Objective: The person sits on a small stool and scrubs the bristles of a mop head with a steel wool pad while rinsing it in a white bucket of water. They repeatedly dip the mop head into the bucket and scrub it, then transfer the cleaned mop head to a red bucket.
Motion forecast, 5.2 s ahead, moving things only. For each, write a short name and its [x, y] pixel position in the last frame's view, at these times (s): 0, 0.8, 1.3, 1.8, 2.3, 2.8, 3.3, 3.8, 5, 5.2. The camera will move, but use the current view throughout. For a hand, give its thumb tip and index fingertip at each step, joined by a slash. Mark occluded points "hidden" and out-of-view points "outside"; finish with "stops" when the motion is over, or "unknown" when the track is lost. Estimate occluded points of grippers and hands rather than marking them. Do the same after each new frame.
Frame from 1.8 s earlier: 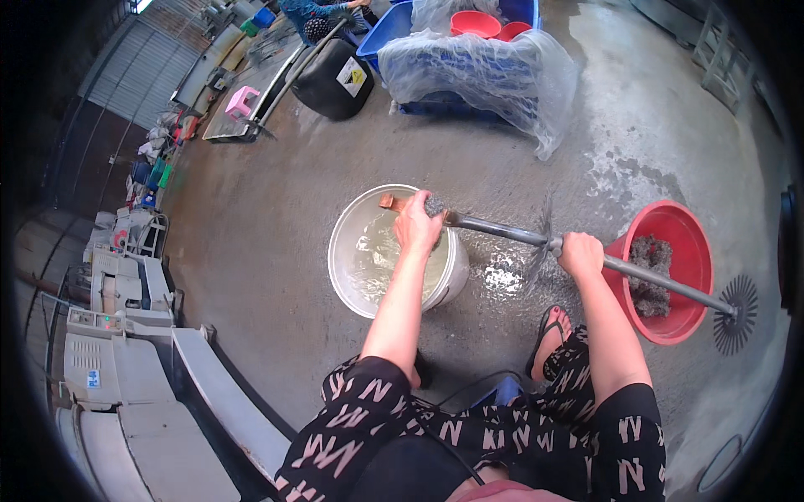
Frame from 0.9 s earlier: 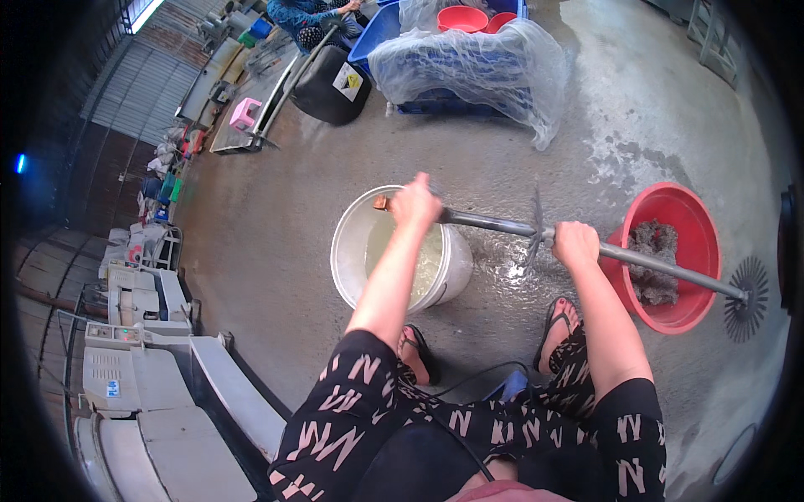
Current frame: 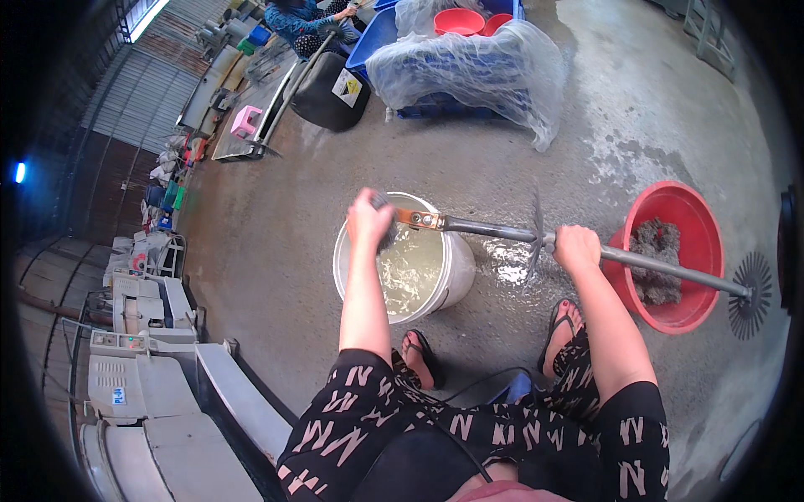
metal rod with spoked discs and copper tip: [555, 240] [557, 240] [561, 241] [564, 235] [542, 191] [221, 164] [132, 196] [102, 187] [178, 84] [185, 75]
steel wool pad: [383, 218] [409, 221] [408, 255] [412, 284] [404, 273] hidden hidden hidden hidden hidden
left hand: [393, 210]/[379, 198] [407, 219]/[398, 198] [415, 244]/[408, 226] [421, 287]/[416, 268] [409, 303]/[399, 277] [256, 444]/[255, 440] [135, 314]/[123, 311] [139, 278]/[132, 271] [190, 124]/[189, 126] [196, 107]/[194, 108]
right hand: [564, 247]/[565, 244] [565, 245]/[565, 241] [567, 242]/[567, 238] [572, 238]/[573, 234] [558, 194]/[559, 191] [242, 155]/[253, 150] [162, 197]/[168, 194] [140, 223]/[144, 222] [205, 64]/[207, 58] [211, 57]/[213, 51]

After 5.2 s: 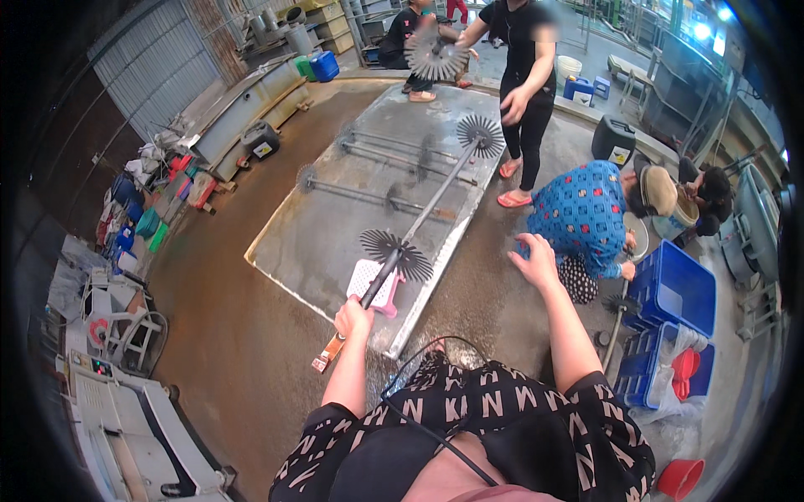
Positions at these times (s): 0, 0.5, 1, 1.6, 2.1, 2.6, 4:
metal rod with spoked discs and copper tip: [408, 238] [411, 165] [421, 133] [401, 112] hidden hidden hidden
metal rod with spoked discs and copper tip: [437, 53] [437, 53] [413, 57] [309, 90] [188, 363] hidden hidden
left hand: [371, 309]/[359, 302] [375, 239]/[366, 234] [391, 224]/[381, 217] [341, 297]/[325, 295] [470, 500]/outside [518, 501]/outside unknown
right hand: [511, 254]/[518, 238] [454, 67]/[436, 87] [402, 77]/[408, 79] [310, 139]/[310, 129] [232, 395]/[217, 381] outside unknown

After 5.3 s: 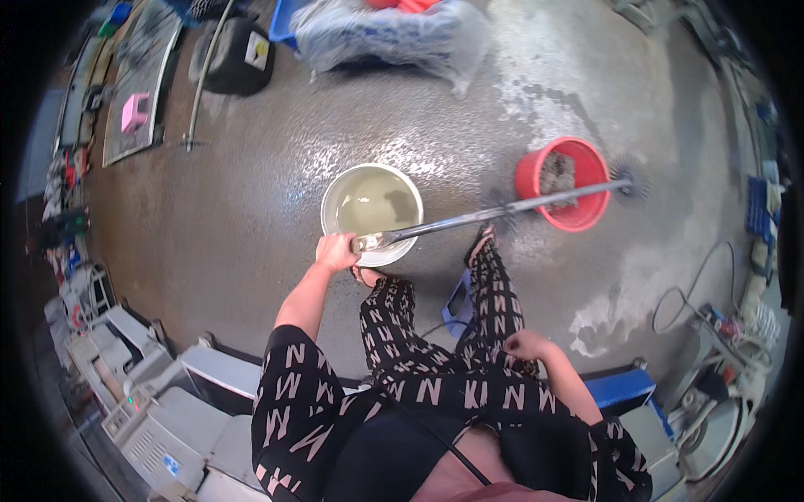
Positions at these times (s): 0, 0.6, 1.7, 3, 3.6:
metal rod with spoked discs and copper tip: [490, 213] [480, 205] [478, 203] [473, 194] [478, 195]
steel wool pad: hidden hidden [396, 233] [352, 210] [368, 242]
left hand: [360, 254]/[356, 241] [381, 249]/[380, 240] [403, 234]/[396, 221] [350, 205]/[342, 204] [369, 227]/[353, 223]
right hand: [512, 350]/[505, 340] [433, 220]/[442, 211] [433, 209]/[437, 204] [427, 198]/[428, 198] [426, 197]/[427, 198]

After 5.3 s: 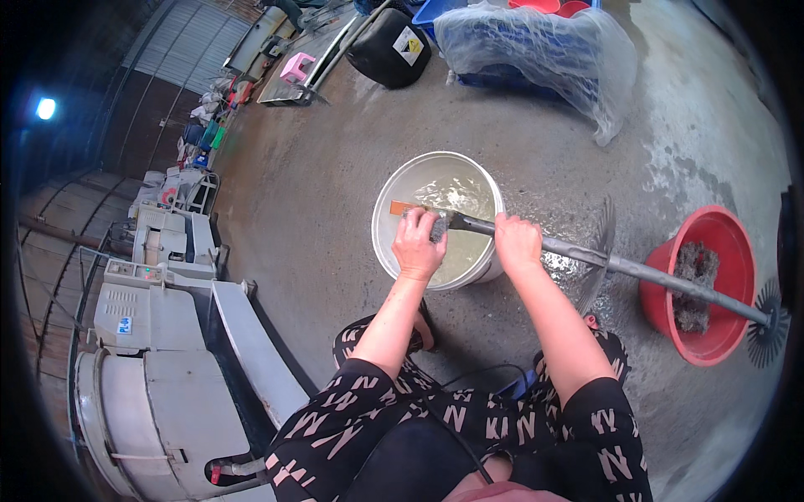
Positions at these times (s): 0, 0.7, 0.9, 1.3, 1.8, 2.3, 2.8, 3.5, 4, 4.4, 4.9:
steel wool pad: [435, 226] [440, 235] [415, 246] [428, 229] [410, 233] [434, 252] [414, 235] [446, 192] [451, 194] [444, 191] [433, 184]
left hand: [443, 232]/[437, 218] [444, 224]/[428, 218] [423, 240]/[413, 230] [434, 237]/[426, 222] [422, 234]/[416, 220] [444, 241]/[435, 228] [434, 242]/[439, 224] [443, 208]/[450, 199] [442, 208]/[452, 199] [445, 205]/[454, 196] [433, 192]/[437, 180]

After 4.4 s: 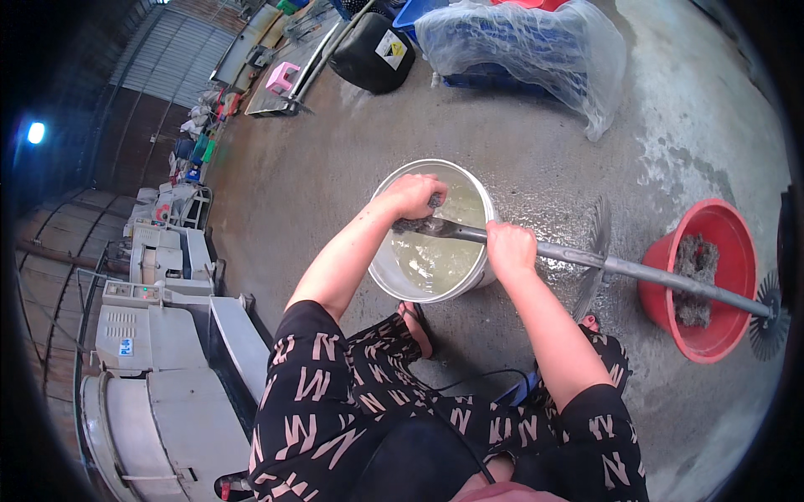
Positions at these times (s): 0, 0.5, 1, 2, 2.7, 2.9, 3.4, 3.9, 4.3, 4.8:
steel wool pad: [432, 201] [421, 194] [419, 255] [443, 248] [450, 251] [463, 231] [456, 250] [457, 246] [463, 227] [458, 231]
left hand: [434, 215]/[443, 205] [421, 202]/[425, 190] [433, 249]/[428, 238] [430, 228]/[410, 231] [436, 232]/[423, 236] [449, 219]/[433, 219] [443, 228]/[438, 226] [440, 226]/[436, 224] [444, 217]/[436, 219] [441, 217]/[434, 215]
right hand: [497, 231]/[498, 237] [495, 232]/[498, 238] [501, 233]/[502, 235] [497, 242]/[507, 227] [505, 231]/[509, 222] stops

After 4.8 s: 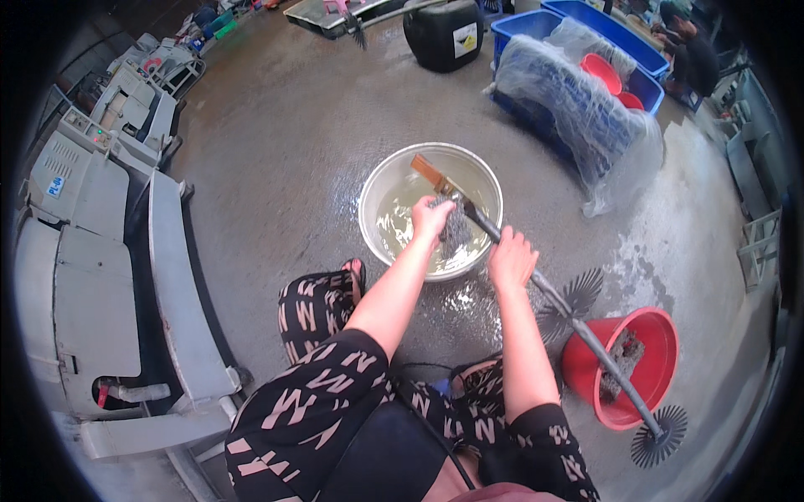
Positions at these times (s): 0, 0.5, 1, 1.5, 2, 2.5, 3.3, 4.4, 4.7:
steel wool pad: [451, 225] [454, 223] [428, 256] [463, 177] [472, 194] [472, 199] [464, 177] [392, 226] [417, 252]
left hand: [445, 205]/[437, 200] [447, 205]/[439, 203] [440, 252]/[430, 230] [454, 183]/[466, 171] [459, 189]/[473, 182] [459, 187]/[474, 179] [458, 188]/[471, 177] [410, 221]/[405, 198] [424, 254]/[423, 229]

